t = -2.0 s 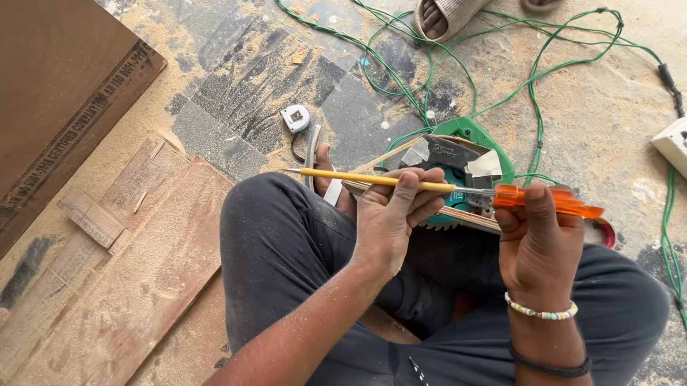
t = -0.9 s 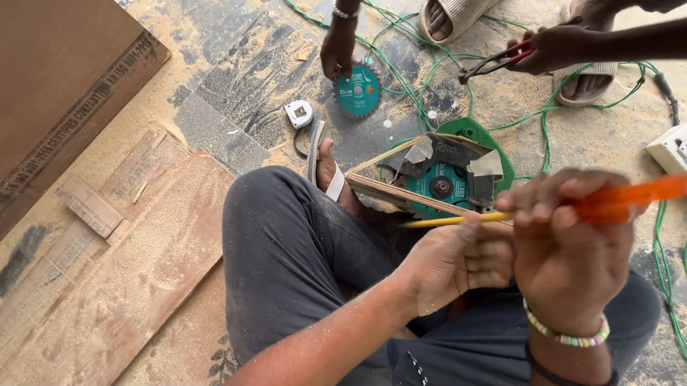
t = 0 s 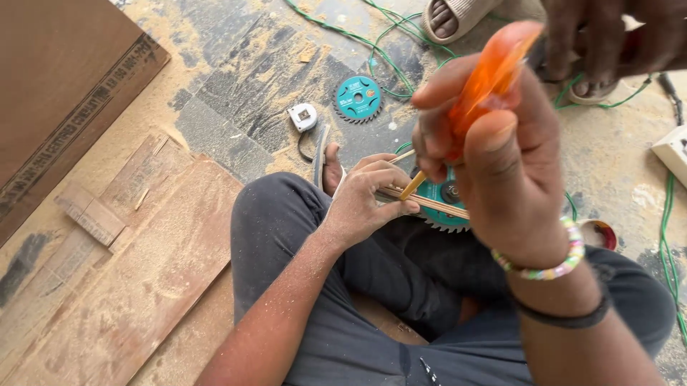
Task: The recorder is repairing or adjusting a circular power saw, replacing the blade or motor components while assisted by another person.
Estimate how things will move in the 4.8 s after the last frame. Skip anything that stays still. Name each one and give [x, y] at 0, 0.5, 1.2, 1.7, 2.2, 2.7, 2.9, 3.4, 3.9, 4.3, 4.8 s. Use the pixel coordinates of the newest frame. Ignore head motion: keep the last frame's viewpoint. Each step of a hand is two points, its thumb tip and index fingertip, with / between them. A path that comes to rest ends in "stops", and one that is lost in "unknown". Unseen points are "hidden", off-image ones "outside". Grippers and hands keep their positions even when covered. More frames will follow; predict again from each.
orange-handled screwdriver with yellow shaft: [467, 113] [494, 143] [474, 155] [497, 133] [526, 136] [512, 142] [513, 143] [514, 146] [515, 159] [515, 142] [456, 157]
left hand: [419, 210]/[409, 193] [417, 221]/[417, 199] [419, 217]/[420, 201] [423, 221]/[422, 194] [422, 221]/[416, 196] [424, 220]/[420, 194] [423, 220]/[418, 193] [419, 219]/[421, 192] [421, 215]/[418, 191] [422, 215]/[420, 191] [423, 219]/[423, 182]
right hand: [504, 139]/[434, 107] [445, 207]/[454, 138] [562, 162]/[415, 166] [612, 117]/[457, 177] [664, 121]/[475, 172] [617, 133]/[458, 179] [638, 135]/[463, 174] [624, 125]/[448, 177] [621, 165]/[450, 197] [624, 150]/[451, 173] [543, 140]/[431, 180]

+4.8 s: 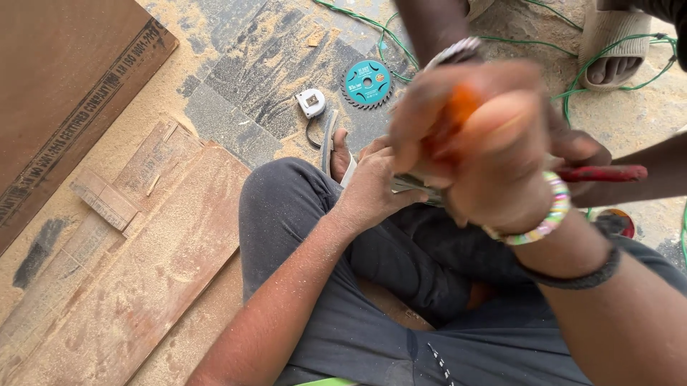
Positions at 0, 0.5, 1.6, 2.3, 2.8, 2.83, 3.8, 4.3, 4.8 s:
orange-handled screwdriver with yellow shaft: [449, 131] [533, 130] [611, 142] [590, 180] [531, 170] [533, 166] [527, 164] [560, 121] [580, 138]
green circular saw with plywood guide: [460, 177] [462, 177] [462, 161] [455, 167] [452, 171] [452, 171] [452, 171] [460, 166] [464, 168]
left hand: [426, 203]/[426, 166] [424, 198]/[427, 170] [409, 188]/[426, 171] [413, 193]/[426, 173] [433, 205]/[426, 173] stops
right hand: [537, 106]/[426, 158] [677, 111]/[472, 177] outside/[522, 200] [572, 149]/[498, 192] [564, 129]/[602, 75] [564, 135]/[603, 76] [551, 75]/[486, 63] outside/[537, 236] [596, 158]/[501, 171]

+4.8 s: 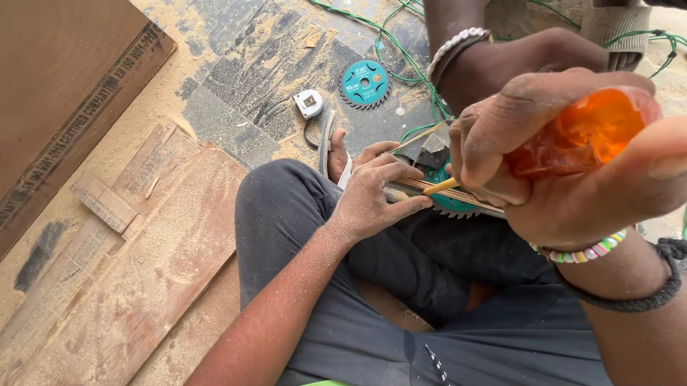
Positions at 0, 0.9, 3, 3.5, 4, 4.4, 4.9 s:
orange-handled screwdriver with yellow shaft: [553, 145] [556, 144] [510, 159] [510, 161] [510, 164] [513, 157] [515, 176]
left hand: [430, 205]/[420, 178] [424, 203]/[420, 178] [427, 205]/[419, 175] [426, 204]/[417, 176] [424, 201]/[417, 172] [432, 213]/[423, 192] [431, 214]/[419, 189]
right hand: [560, 168]/[483, 175] [621, 150]/[490, 191] [574, 181]/[514, 152] unknown

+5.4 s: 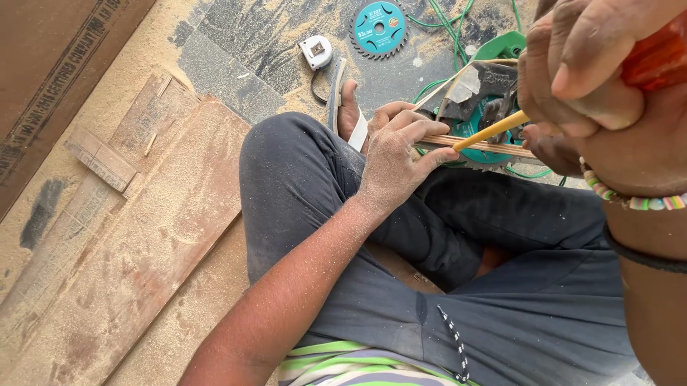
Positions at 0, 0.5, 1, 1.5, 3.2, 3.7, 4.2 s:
orange-handled screwdriver with yellow shaft: [590, 88] [606, 114] [683, 247] outside hidden hidden [569, 102]
green circular saw with plywood guide: [492, 112] [488, 114] [499, 115] [490, 107] [476, 108] stops
left hand: [458, 159]/[445, 131] [454, 158]/[446, 132] [450, 158]/[443, 128] [458, 138]/[438, 75] [438, 130]/[393, 70] [421, 89]/[387, 72] [417, 85]/[413, 86]
right hand: [681, 59]/[567, 65] [612, 106]/[593, 87] [603, 184]/[596, 153] outside unknown

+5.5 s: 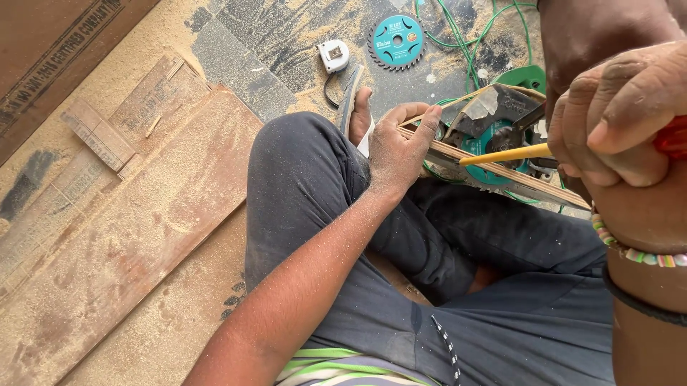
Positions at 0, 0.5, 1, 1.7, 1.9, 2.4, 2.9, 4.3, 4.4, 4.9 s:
orange-handled screwdriver with yellow shaft: [590, 146] [588, 147] [585, 144] [583, 139] [581, 143] [578, 148] [579, 144] [593, 117] [602, 109] [591, 115]
green circular saw with plywood guide: [496, 138] [500, 141] [500, 137] [500, 137] [498, 135] [500, 138] [495, 138] [498, 128] [508, 125] [499, 126]
left hand: [438, 112]/[429, 111] [440, 113]/[430, 112] [440, 113]/[430, 112] [440, 109]/[429, 110] [437, 99]/[428, 101] [440, 90]/[432, 91] [439, 93]/[432, 95] [431, 92]/[424, 95] [436, 97]/[429, 97] [435, 103]/[431, 103]
right hand: [675, 127]/[600, 129] [648, 121]/[600, 148] [592, 150]/[578, 148] [633, 125]/[605, 132] [640, 132]/[605, 132] [609, 174]/[595, 157] [626, 150]/[607, 153] [598, 118]/[615, 124] [631, 94]/[630, 98] outside/[640, 91]

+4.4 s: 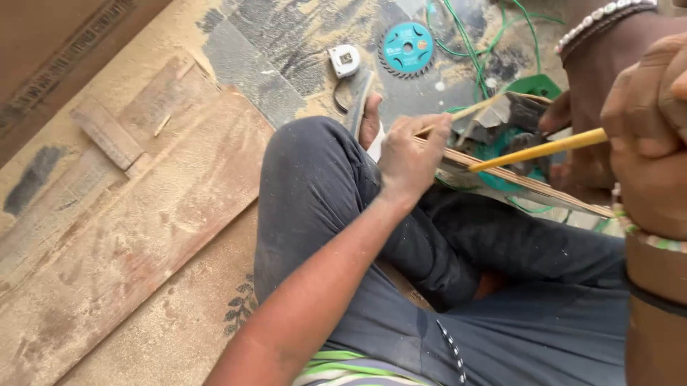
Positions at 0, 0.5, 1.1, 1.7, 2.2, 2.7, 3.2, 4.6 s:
orange-handled screwdriver with yellow shaft: [606, 133] [597, 138] [610, 156] [607, 158] [607, 157] [597, 154] [597, 156] [606, 179]
green circular saw with plywood guide: [513, 144] [504, 145] [506, 148] [501, 150] [502, 150] [498, 151] [499, 151] [493, 145]
left hand: [445, 115]/[437, 115] [444, 120]/[438, 120] [441, 123]/[437, 121] [436, 124]/[433, 124] [438, 124]/[435, 124] [438, 124]/[433, 123] [438, 125]/[434, 125] [433, 127]/[429, 127]
right hand: [635, 120]/[632, 124] outside/[644, 119] [613, 47]/[591, 94] [686, 70]/[621, 112] [631, 102]/[548, 134] [663, 129]/[579, 149] [644, 163]/[608, 163] [659, 182]/[611, 206]

